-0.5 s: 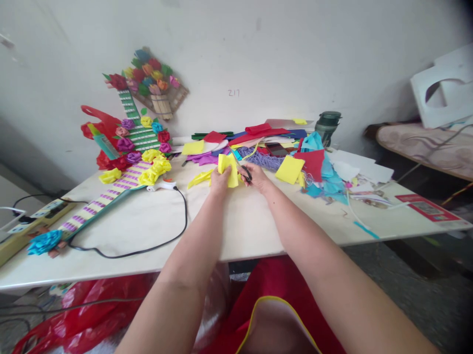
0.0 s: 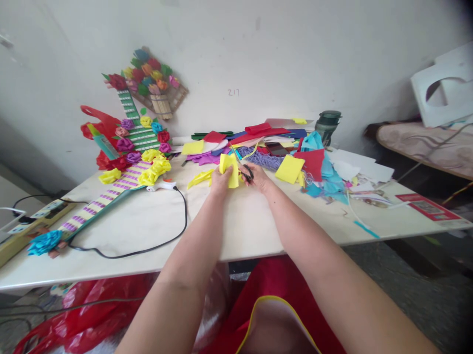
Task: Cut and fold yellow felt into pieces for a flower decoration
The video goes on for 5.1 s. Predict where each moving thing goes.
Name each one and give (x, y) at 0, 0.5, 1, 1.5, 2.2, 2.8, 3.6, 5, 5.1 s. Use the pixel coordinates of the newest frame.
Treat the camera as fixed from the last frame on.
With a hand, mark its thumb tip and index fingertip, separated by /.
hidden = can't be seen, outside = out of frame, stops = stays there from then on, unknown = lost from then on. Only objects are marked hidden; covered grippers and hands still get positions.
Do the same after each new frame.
black-handled scissors: (244, 169) (243, 168) (251, 160) (266, 168) (263, 166) (282, 173) stops
folded yellow felt sheet: (230, 170) (230, 170) (224, 168) (219, 167) (220, 167) (223, 167) (225, 168) (246, 168) (245, 168)
small yellow felt piece: hidden hidden (240, 175) (240, 175) (240, 175) (244, 164) (294, 155) (294, 159) (294, 159)
left hand: (235, 166)/(232, 168) (235, 166)/(232, 167) (227, 164)/(224, 165) (219, 164)/(217, 166) (221, 164)/(219, 166) (225, 164)/(221, 165) (228, 164)/(225, 165) (240, 169)/(236, 173) (239, 167)/(234, 173)
right hand: (236, 165)/(242, 172) (235, 166)/(241, 172) (246, 157)/(249, 164) (265, 169)/(269, 168) (261, 167)/(264, 166) (256, 165)/(254, 167) (287, 159)/(294, 153) (258, 162)/(256, 168) (258, 162)/(256, 168)

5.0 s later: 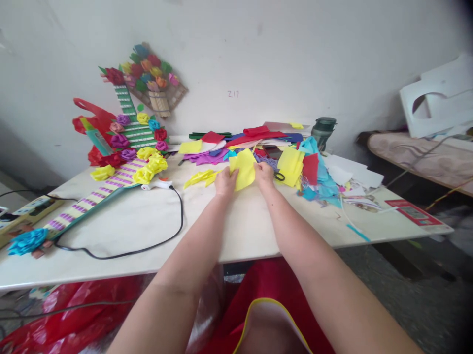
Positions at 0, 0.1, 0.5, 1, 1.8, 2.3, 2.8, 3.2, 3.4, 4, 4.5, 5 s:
folded yellow felt sheet: (243, 169) (243, 169) (253, 171) (251, 169) (240, 169) (239, 168) (239, 170) stops
left hand: (238, 170)/(233, 174) (236, 168)/(232, 174) (246, 172)/(243, 178) (244, 171)/(241, 178) (233, 166)/(231, 168) stops
right hand: (255, 164)/(253, 170) (256, 164)/(253, 170) (261, 164)/(257, 167) (262, 163)/(259, 168) (253, 163)/(254, 165) (252, 164)/(253, 165) (256, 157)/(253, 164) (254, 158)/(256, 164) (257, 156)/(253, 163) (251, 164)/(255, 160) (254, 161)/(254, 162) (252, 162)/(252, 164)

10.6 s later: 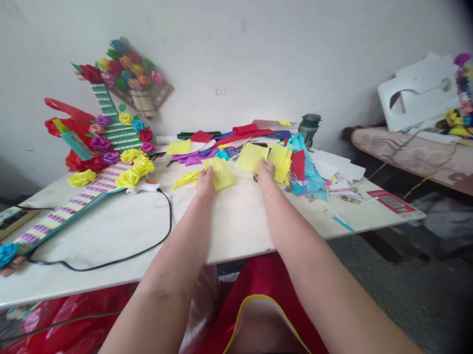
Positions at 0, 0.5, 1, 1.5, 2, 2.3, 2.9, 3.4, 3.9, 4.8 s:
folded yellow felt sheet: (220, 173) (221, 173) (226, 173) (227, 170) (225, 176) (227, 176) (230, 183) stops
left hand: (213, 165)/(216, 167) (216, 163)/(216, 166) (219, 164)/(220, 165) (222, 165)/(222, 167) (214, 160)/(217, 166) (220, 168)/(217, 170) (225, 171)/(222, 175) stops

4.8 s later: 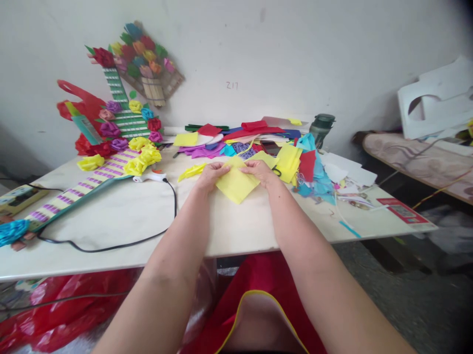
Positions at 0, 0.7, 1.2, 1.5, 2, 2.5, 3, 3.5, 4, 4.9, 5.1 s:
left hand: (232, 168)/(229, 169) (233, 169)/(229, 170) (232, 168)/(229, 169) (232, 169)/(229, 169) (229, 169)/(230, 164) (226, 170)/(229, 167) (228, 167)/(228, 166) (231, 170)/(231, 163) (231, 171)/(232, 167) (237, 172)/(228, 175) (236, 173)/(223, 177)
right hand: (236, 169)/(238, 168) (237, 170)/(237, 167) (237, 170)/(238, 168) (238, 170)/(238, 167) (239, 170)/(238, 165) (244, 168)/(240, 164) (243, 166)/(236, 161) (241, 160)/(240, 166) (240, 167)/(244, 168) stops

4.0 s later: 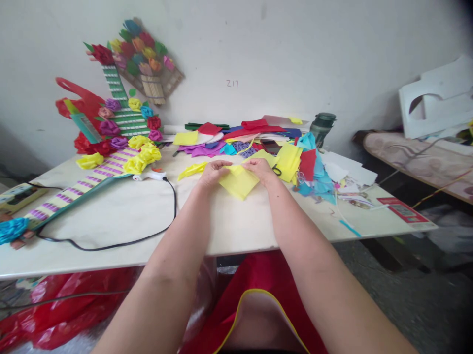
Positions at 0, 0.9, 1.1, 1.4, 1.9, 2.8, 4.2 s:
folded yellow felt sheet: (239, 181) (237, 184) (238, 184) (237, 186) (233, 171) (232, 175) (233, 176)
left hand: (231, 170)/(232, 166) (237, 171)/(228, 174) (236, 172)/(223, 176) (236, 169)/(226, 175) (230, 161)/(224, 167) stops
right hand: (240, 166)/(244, 167) (239, 167)/(241, 169) (238, 167)/(241, 168) (237, 168)/(239, 170) (241, 156)/(238, 164) (234, 171)/(237, 172) (234, 166)/(237, 168)

